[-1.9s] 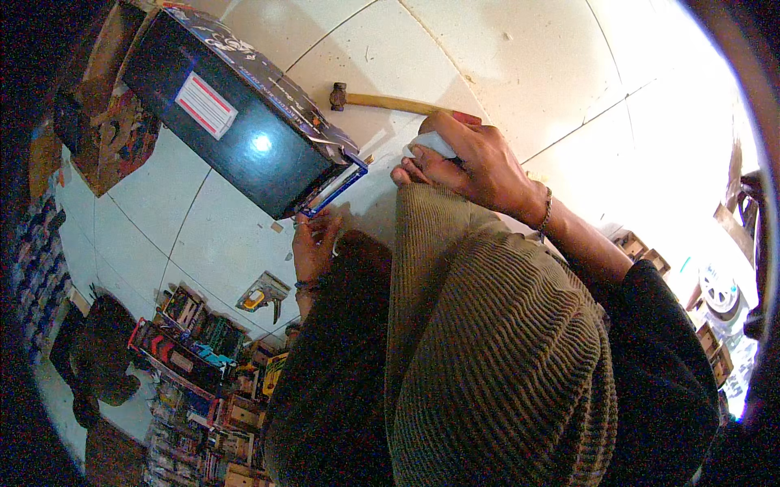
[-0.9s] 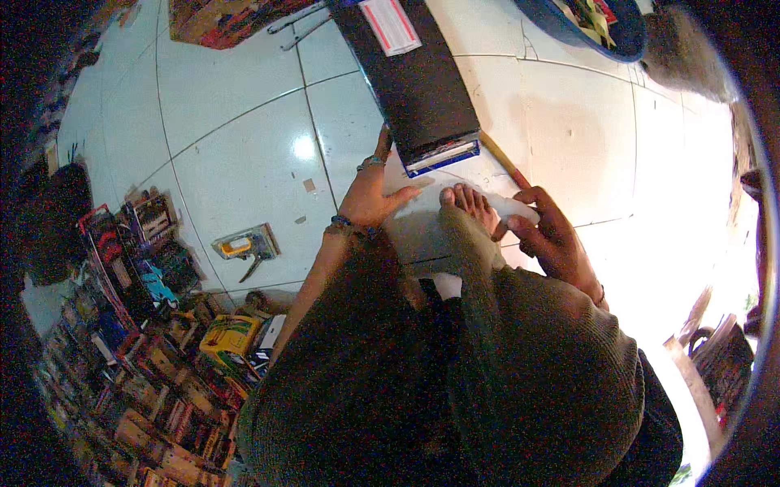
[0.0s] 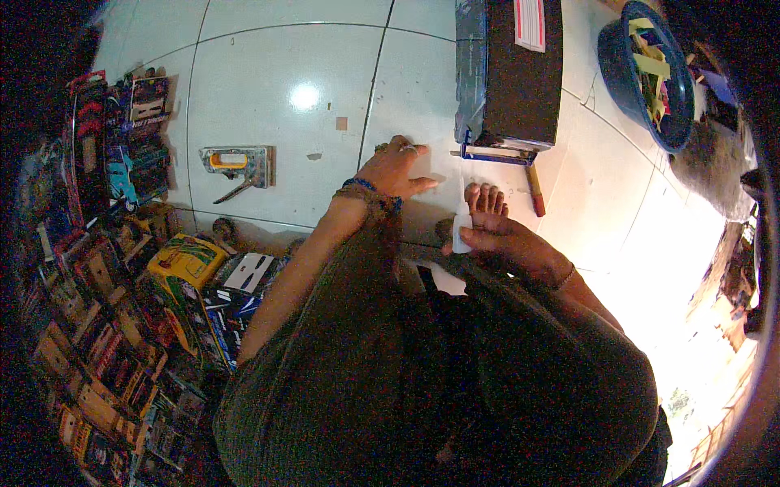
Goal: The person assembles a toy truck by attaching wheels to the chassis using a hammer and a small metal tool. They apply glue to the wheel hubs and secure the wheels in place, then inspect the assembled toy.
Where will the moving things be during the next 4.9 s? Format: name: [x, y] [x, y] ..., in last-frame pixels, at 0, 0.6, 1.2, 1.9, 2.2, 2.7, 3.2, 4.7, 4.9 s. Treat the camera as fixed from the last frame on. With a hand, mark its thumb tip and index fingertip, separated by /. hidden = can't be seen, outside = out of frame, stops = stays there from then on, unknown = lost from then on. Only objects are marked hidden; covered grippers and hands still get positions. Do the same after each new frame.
white glue bottle: [462, 229] [465, 219] [466, 220] [467, 230] [464, 228] hidden hidden [589, 120] [602, 24]
dark blue toy bus with black roof: [512, 67] [512, 67] [512, 67] [512, 67] [512, 67] [512, 67] [512, 67] [512, 67] [510, 33]
left hand: [432, 184]/[424, 149] [431, 187]/[426, 151] [432, 184]/[427, 148] [431, 181]/[427, 146] [433, 182]/[429, 147] [431, 182]/[428, 147] [432, 180]/[428, 145] [529, 100]/[458, 8] [546, 104]/outside
right hand: [463, 237]/[462, 240] [463, 225]/[465, 231] [466, 222]/[459, 228] [469, 231]/[466, 219] [464, 234]/[466, 215] unknown

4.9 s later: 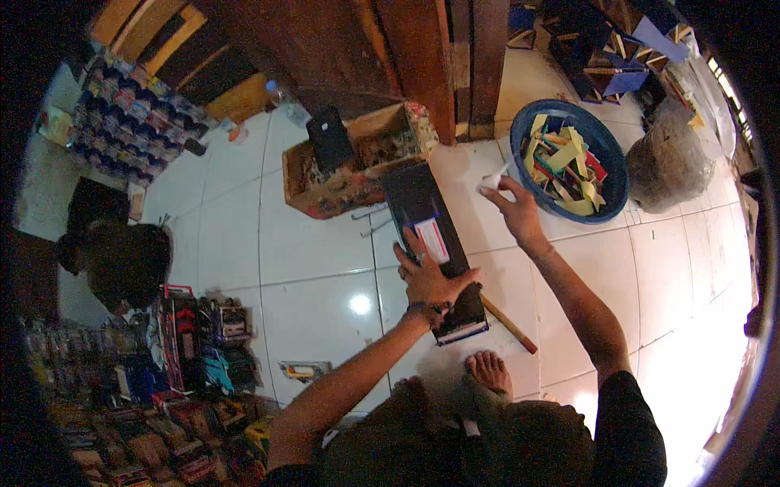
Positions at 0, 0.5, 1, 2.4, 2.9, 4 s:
white glue bottle: [491, 183] [426, 114] [429, 117] hidden hidden hidden
dark blue toy bus with black roof: [433, 247] [415, 254] [388, 264] [193, 294] [204, 299] [203, 300]
left hand: [481, 277]/[407, 233] [426, 317]/[392, 248] [399, 307]/[338, 248] [211, 297]/[206, 283] [338, 419]/[336, 392] [322, 419]/[325, 388]
right hand: [484, 190]/[489, 185] [438, 132]/[441, 125] [434, 129]/[441, 113] [218, 217]/[225, 246] [197, 238]/[206, 263] [198, 233]/[224, 246]

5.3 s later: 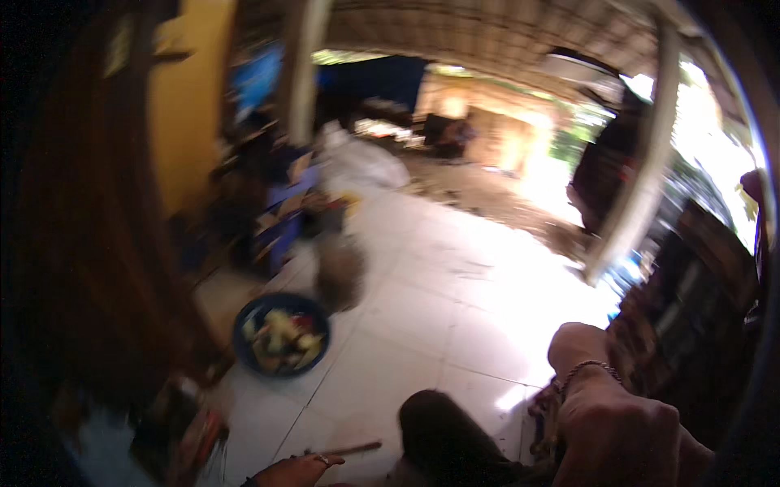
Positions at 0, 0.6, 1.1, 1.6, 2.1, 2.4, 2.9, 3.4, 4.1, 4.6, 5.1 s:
teal and black toy bus: hidden [730, 254] [730, 254] [729, 256] [725, 236] [690, 212] [435, 294] [308, 455] outside outside outside
left hand: outside/[340, 460] [462, 381]/[461, 376] [452, 381]/[458, 370] [452, 386]/[454, 377] [448, 389]/[451, 380] [459, 401]/[449, 382] [383, 344]/[383, 324] outside/[245, 441] outside outside outside
right hand: outside [681, 415]/[703, 424] [724, 211]/[720, 211] [736, 212]/[727, 212] [703, 207]/[709, 207] [651, 183]/[653, 173] [440, 305]/[424, 327] [380, 477]/[392, 464] [329, 484]/[319, 482] [275, 338]/[277, 336] [287, 338]/[287, 339]

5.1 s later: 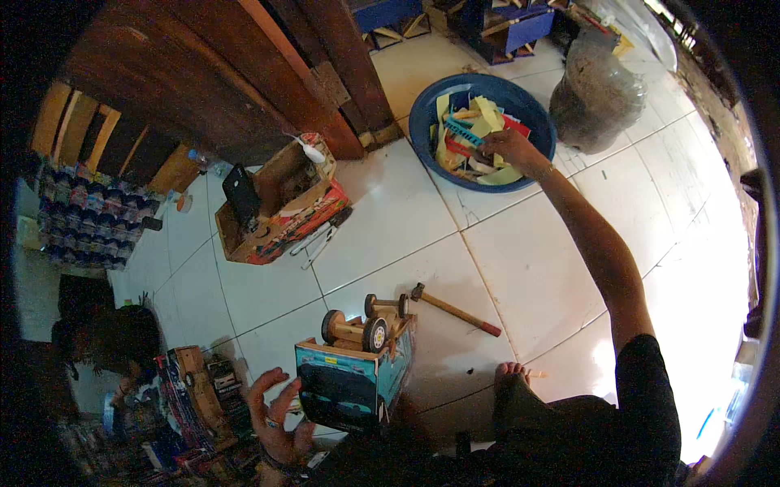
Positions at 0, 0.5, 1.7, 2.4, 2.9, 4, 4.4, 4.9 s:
teal BISMILLAH strip: [463, 130] [329, 302] [344, 402] [348, 407] [348, 405] [343, 411] [342, 411] [348, 405]
left hand: [319, 412]/[296, 382] [332, 350]/[312, 308] [325, 406]/[303, 382] [322, 413]/[302, 386] [320, 408]/[304, 385] [311, 410]/[301, 388] [307, 408]/[299, 388] [317, 408]/[304, 383]
right hand: [480, 147]/[479, 148] [341, 378]/[338, 354] [403, 416]/[378, 401] [410, 416]/[386, 404] [406, 418]/[383, 405] [398, 424]/[377, 403] [398, 428]/[392, 399] [404, 424]/[389, 403]

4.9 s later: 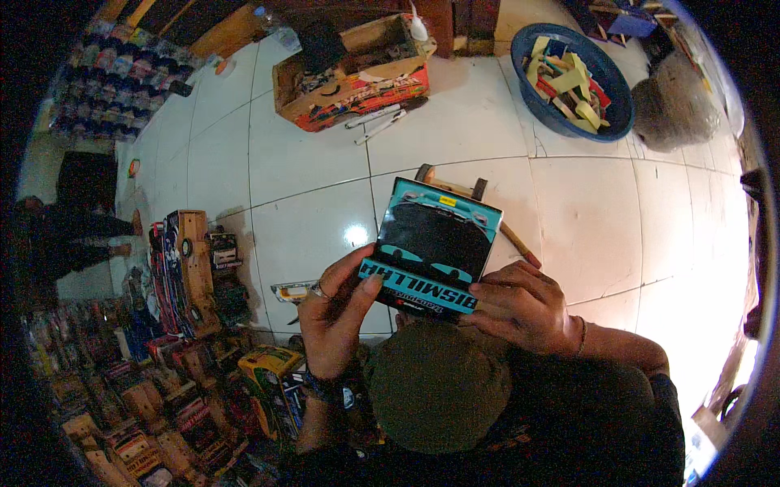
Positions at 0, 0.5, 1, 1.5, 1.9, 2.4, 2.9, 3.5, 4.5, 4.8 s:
teal BISMILLAH strip: [418, 286] [427, 281] [449, 278] [487, 251] [478, 269] [489, 254] [490, 255] [481, 270] [494, 272] [496, 267]
metal and yellow staple gun: [291, 293] [291, 293] [291, 293] [291, 293] [303, 295] [289, 287] [342, 305] [333, 304] [344, 303] [346, 306]
left hand: [376, 283]/[367, 250] [384, 288]/[368, 244] [420, 309]/[389, 256] [320, 307]/[308, 285] [318, 317]/[310, 287] [339, 297]/[339, 270] [397, 326]/[400, 294] [393, 322]/[404, 303] [410, 319]/[414, 295] [405, 328]/[407, 298]
right hand: [472, 322]/[474, 289] [480, 327]/[492, 273] [549, 215]/[496, 198] [557, 162]/[479, 149] [546, 166]/[473, 157] [573, 150]/[488, 137] [568, 155]/[479, 141] [543, 157]/[473, 157] [542, 160]/[486, 156] [542, 155]/[484, 155]

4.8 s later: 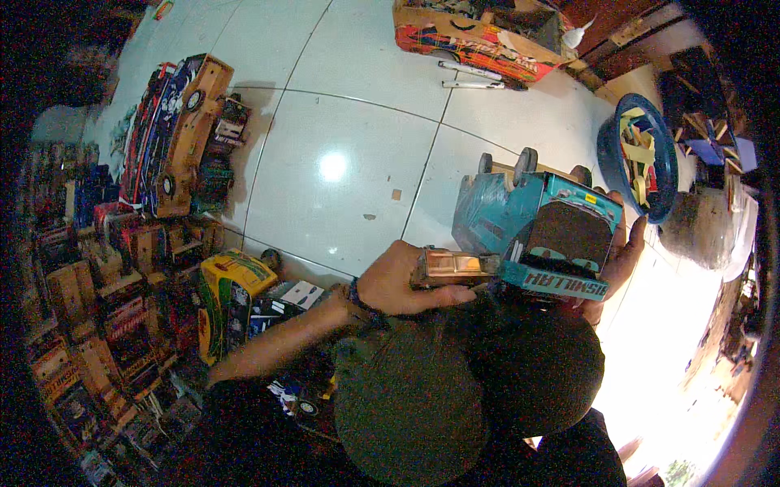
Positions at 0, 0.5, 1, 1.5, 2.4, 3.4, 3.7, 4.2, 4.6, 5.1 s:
teal and black toy bus: [540, 231] [542, 228] [539, 229] [542, 228] [545, 230] [518, 232] [498, 256] [520, 263] [521, 278] [522, 274]
teal BISMILLAH strip: [561, 284] [572, 281] [573, 282] [572, 282] [575, 278] [507, 224] [486, 227] [519, 242] [527, 260] [527, 267]
metal and yellow staple gun: [457, 267] [455, 275] [462, 270] [467, 270] [467, 267] [413, 200] [437, 160] [515, 169] [519, 156] [408, 179]
left hand: [463, 306]/[463, 272] [464, 311]/[447, 295] [475, 306]/[477, 285] [477, 303]/[465, 282] [482, 300]/[481, 272] [442, 239]/[430, 209] [451, 189]/[437, 152] [501, 200]/[493, 163] [507, 191]/[494, 160] [384, 199]/[381, 198]
right hand: [642, 221]/[609, 191] [647, 220]/[617, 187] [650, 223]/[627, 199] [641, 221]/[612, 193] [643, 224]/[619, 196] [565, 247]/[568, 270] [538, 339]/[523, 331] [632, 189]/[584, 171] [617, 221]/[540, 200] [620, 201]/[546, 215]

